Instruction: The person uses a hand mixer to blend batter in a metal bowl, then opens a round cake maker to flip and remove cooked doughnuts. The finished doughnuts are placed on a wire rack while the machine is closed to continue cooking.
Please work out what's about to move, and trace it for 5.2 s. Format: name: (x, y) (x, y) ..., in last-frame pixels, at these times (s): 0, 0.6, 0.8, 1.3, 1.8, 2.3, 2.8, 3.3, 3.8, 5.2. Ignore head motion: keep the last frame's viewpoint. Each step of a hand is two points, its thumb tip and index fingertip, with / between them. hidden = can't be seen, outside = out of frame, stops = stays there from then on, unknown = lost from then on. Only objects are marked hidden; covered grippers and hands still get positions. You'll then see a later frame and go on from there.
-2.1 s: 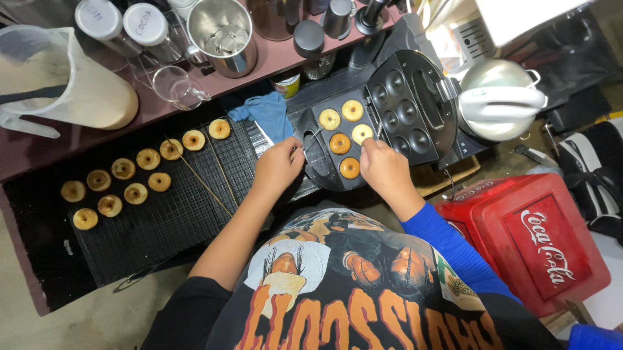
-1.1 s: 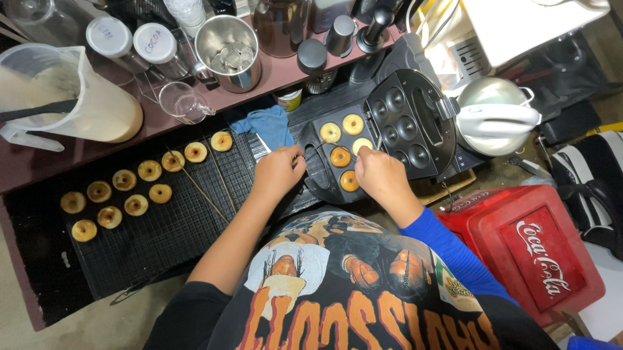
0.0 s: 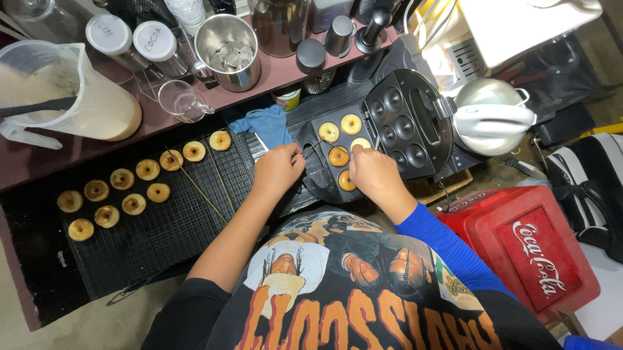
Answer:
metal pick with wooden handle: (310, 147) (311, 146) (309, 148) (307, 145) (306, 143) (300, 140) (312, 143) (314, 145) (328, 140) (335, 139)
metal pick with wooden handle: (341, 149) (342, 149) (344, 148) (346, 145) (343, 136) (358, 146) (356, 145) (357, 152) (367, 147) (370, 145)
left hand: (302, 157)/(299, 153) (303, 156)/(301, 152) (301, 158)/(299, 155) (304, 150)/(300, 149) (303, 148)/(300, 147) (297, 145)/(293, 143) (306, 148)/(301, 147) (308, 153)/(305, 149) (322, 146)/(319, 143) (329, 145)/(327, 140)
right hand: (353, 156)/(359, 159) (356, 156)/(361, 159) (357, 153)/(363, 156) (358, 152)/(364, 154) (353, 148)/(358, 148) (367, 154)/(372, 156) (366, 155)/(369, 153) (366, 160)/(370, 157) (377, 154)/(380, 158) (376, 153)/(382, 158)

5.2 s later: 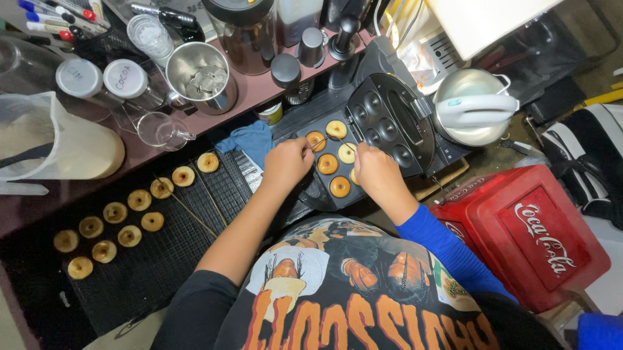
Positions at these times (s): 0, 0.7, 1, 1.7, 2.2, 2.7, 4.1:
metal pick with wooden handle: (315, 145) (318, 140) (318, 140) (306, 135) (314, 139) (319, 142) (328, 169)
metal pick with wooden handle: (349, 147) (354, 144) (350, 141) (358, 142) (359, 145) (363, 149) (364, 175)
left hand: (310, 151)/(307, 148) (313, 147)/(309, 143) (312, 146)/(309, 144) (302, 140)/(297, 138) (309, 145)/(304, 143) (312, 150)/(309, 146) (320, 177)/(318, 172)
right hand: (356, 154)/(363, 158) (359, 152)/(366, 155) (358, 151)/(365, 153) (361, 157)/(368, 159) (362, 157)/(369, 157) (366, 160)/(368, 156) (370, 181)/(377, 182)

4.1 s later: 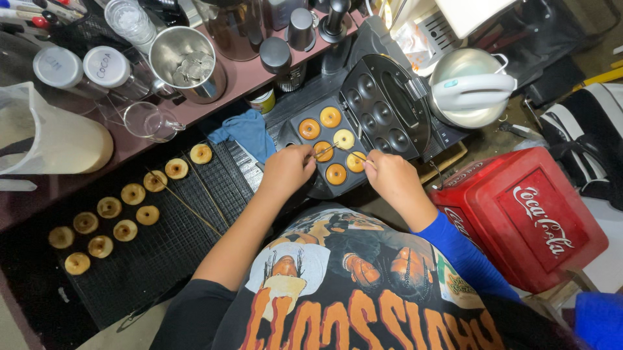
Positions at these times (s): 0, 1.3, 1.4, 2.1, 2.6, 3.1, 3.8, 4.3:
metal pick with wooden handle: (321, 153) (325, 152) (324, 153) (327, 149) (324, 152) (328, 148) (327, 149) (306, 141)
metal pick with wooden handle: (358, 157) (356, 157) (357, 156) (361, 159) (366, 150) (366, 150) (366, 142) (362, 144)
left hand: (313, 161)/(311, 156) (317, 161)/(314, 157) (315, 162)/(313, 158) (320, 157)/(318, 153) (315, 159)/(312, 156) (320, 157)/(318, 153) (317, 159)/(314, 157) (303, 149)/(298, 147)

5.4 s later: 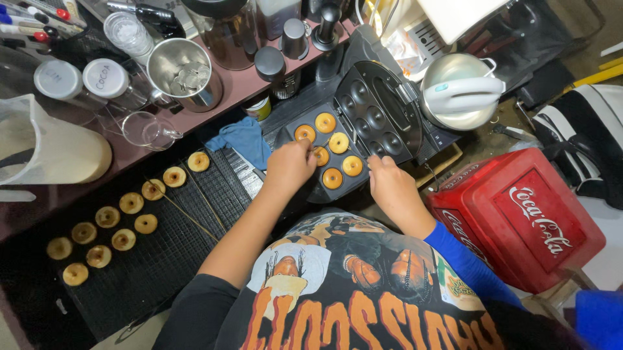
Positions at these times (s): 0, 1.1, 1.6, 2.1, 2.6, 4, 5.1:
black doughnut maker lid: (379, 111) (379, 111) (379, 111) (380, 108) (327, 141) (375, 111) (375, 111)
metal pick with wooden handle: (317, 149) (322, 153) (324, 148) (290, 158) (230, 166) (291, 170) (311, 178)
metal pick with wooden handle: (363, 157) (358, 165) (361, 161) (429, 68) (282, 133) (350, 171) (339, 169)
left hand: (312, 154)/(309, 150) (314, 163)/(311, 158) (319, 154)/(316, 150) (277, 172)/(280, 167) (223, 183)/(226, 178) (286, 179)/(283, 173) (305, 186)/(303, 180)
right hand: (370, 172)/(372, 163) (366, 177)/(369, 170) (363, 168)/(366, 161) (421, 77)/(429, 72) (299, 154)/(308, 146) (352, 181)/(354, 175) (350, 175)/(353, 173)

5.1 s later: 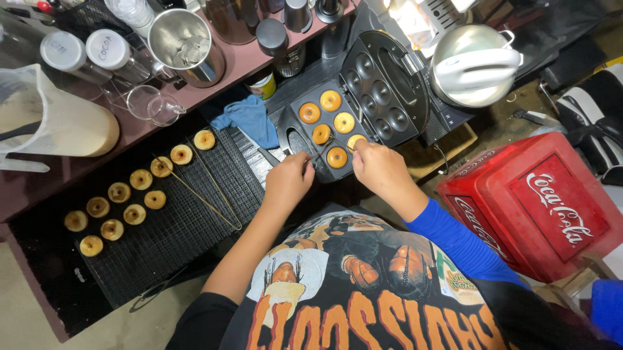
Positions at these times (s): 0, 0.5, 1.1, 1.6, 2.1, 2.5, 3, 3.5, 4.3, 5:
metal pick with wooden handle: (316, 157) (304, 149) (318, 155) (316, 138) (317, 137) (311, 142) (301, 146) (292, 146) (314, 160) (315, 135)
metal pick with wooden handle: (346, 148) (342, 147) (357, 154) (370, 136) (365, 136) (363, 133) (348, 134) (347, 135) (368, 149) (378, 129)
pale mini doughnut: (344, 122) (344, 122) (344, 122) (344, 122) (344, 122) (332, 123) (326, 122) (326, 133) stops
golden-brown mini doughnut: (322, 134) (323, 133) (335, 137) (342, 145) (342, 145) (342, 145) (342, 145) (342, 145) (341, 144) (349, 119)
left hand: (310, 164)/(308, 159) (300, 159)/(297, 154) (311, 159)/(308, 154) (310, 145)/(306, 140) (311, 144)/(307, 140) (307, 148)/(303, 144) (293, 154)/(289, 152) (287, 156)/(284, 154) (308, 165)/(303, 164) (310, 135)/(305, 133)
right hand: (357, 153)/(360, 152) (352, 154)/(354, 154) (366, 160)/(369, 160) (375, 150)/(380, 148) (371, 144)/(376, 144) (370, 144)/(373, 142) (359, 142)/(359, 137) (358, 143)/(359, 141) (380, 155)/(382, 154) (382, 144)/(387, 143)

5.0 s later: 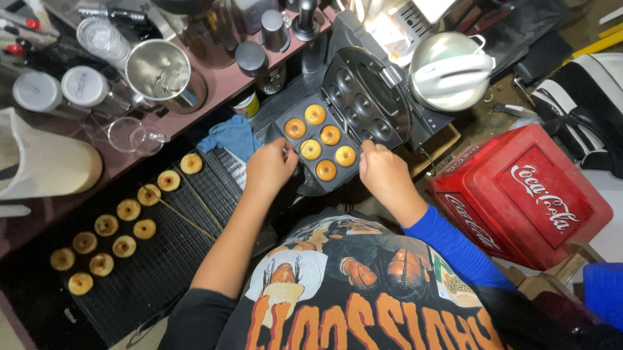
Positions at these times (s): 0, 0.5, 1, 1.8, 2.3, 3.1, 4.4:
black doughnut maker lid: (368, 98) (368, 98) (356, 107) (310, 137) (316, 140) stops
metal pick with wooden handle: (298, 153) (297, 153) (244, 171) (178, 207) (196, 206) (236, 178) (261, 213)
metal pick with wooden handle: (357, 142) (349, 118) (358, 84) (260, 169) (262, 168) (242, 181) (270, 209)
left hand: (293, 154)/(288, 152) (294, 153)/(290, 149) (250, 172)/(246, 164) (179, 217)/(176, 212) (194, 221)/(193, 212) (234, 190)/(236, 178) (425, 246)/(448, 268)
right hand: (363, 156)/(368, 155) (374, 142)/(374, 135) (356, 89)/(360, 88) (270, 178)/(277, 160) (270, 178)/(276, 163) (246, 200)/(247, 179) (517, 299)/(554, 245)

